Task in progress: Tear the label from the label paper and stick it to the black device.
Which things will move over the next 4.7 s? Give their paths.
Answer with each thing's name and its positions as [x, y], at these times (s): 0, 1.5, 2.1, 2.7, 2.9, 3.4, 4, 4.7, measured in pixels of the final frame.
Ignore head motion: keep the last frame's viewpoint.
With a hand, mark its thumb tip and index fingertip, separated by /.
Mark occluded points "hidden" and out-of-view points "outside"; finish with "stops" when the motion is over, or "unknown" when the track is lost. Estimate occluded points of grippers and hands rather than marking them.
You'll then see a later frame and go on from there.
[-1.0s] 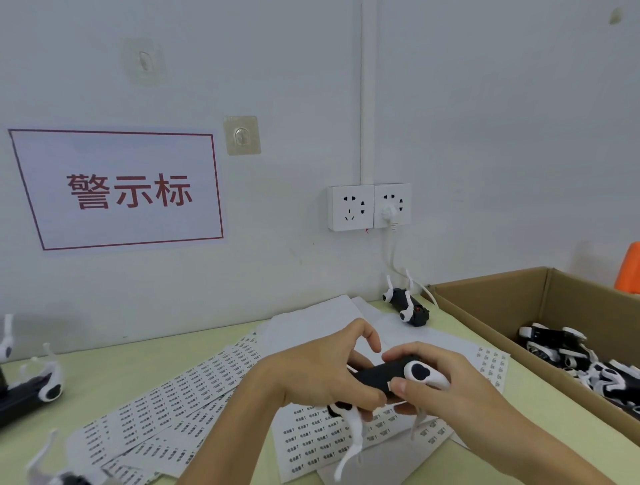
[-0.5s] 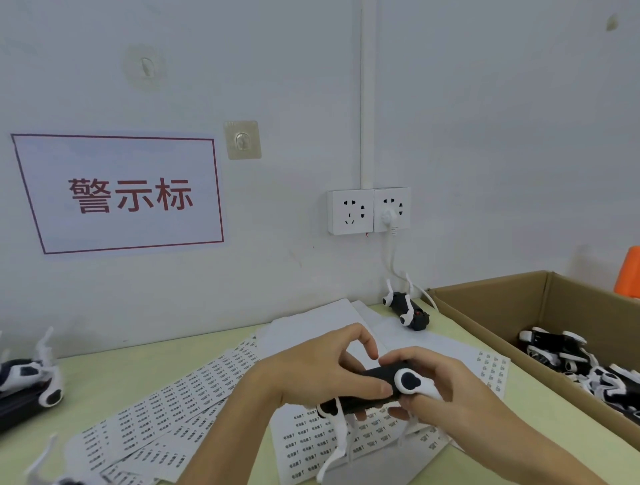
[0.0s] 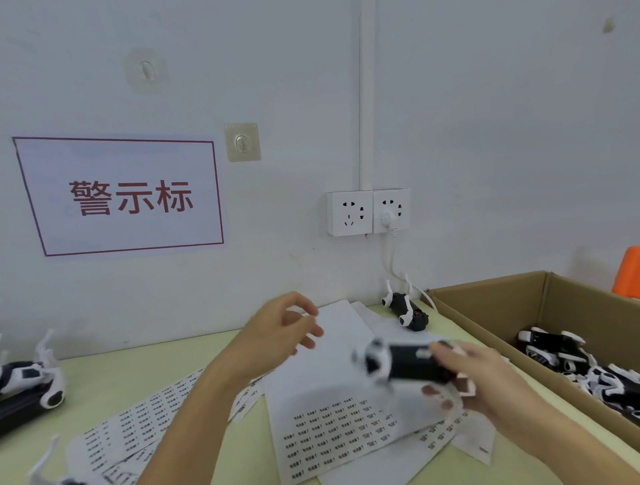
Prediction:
black and white robot dog toy: [410, 363] hidden [620, 365] stops
black and white robot dog toy: hidden [181, 407] [349, 394] [297, 335] [291, 336] stops
white label sheet, partly used: [332, 395] [332, 395] [332, 395] [332, 395] [332, 395] [340, 368] [346, 383] [339, 375]
left hand: [310, 316]/[317, 317] [223, 243]/[234, 242] [389, 369]/[385, 309] [295, 344]/[272, 330] [292, 323]/[259, 298] [396, 416]/[370, 399] [378, 387]/[371, 398] [375, 390]/[368, 393]
right hand: [424, 348]/[416, 358] [212, 421]/[194, 394] [350, 369]/[360, 319] [394, 404]/[432, 364] [401, 423]/[426, 390] [384, 391]/[387, 390] [382, 397]/[380, 383] [389, 400]/[387, 397]

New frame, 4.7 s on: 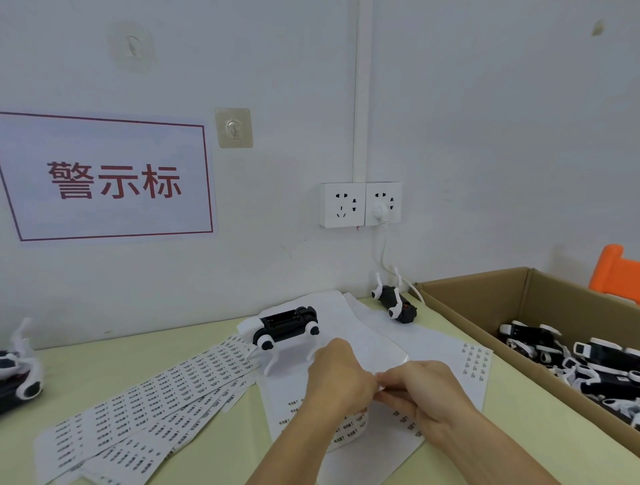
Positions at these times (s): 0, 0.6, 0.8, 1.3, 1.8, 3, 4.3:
black and white robot dog toy: [284, 327] [284, 327] [284, 327] [284, 327] [298, 323] [361, 346] [356, 343]
white label sheet, partly used: [330, 365] [342, 369] [350, 403] stops
small label sticker: hidden hidden hidden [373, 341] [362, 353] [376, 346] [370, 343]
left hand: [365, 380]/[357, 383] [356, 375]/[344, 380] [322, 342]/[324, 352] [359, 399]/[364, 377] [299, 335]/[289, 296] [379, 362]/[390, 308] [371, 350]/[387, 310]
right hand: [378, 389]/[376, 387] [391, 380]/[387, 377] [418, 345]/[417, 342] [375, 350]/[355, 344] [361, 350]/[362, 360] [377, 341]/[384, 356] [371, 338]/[370, 350]

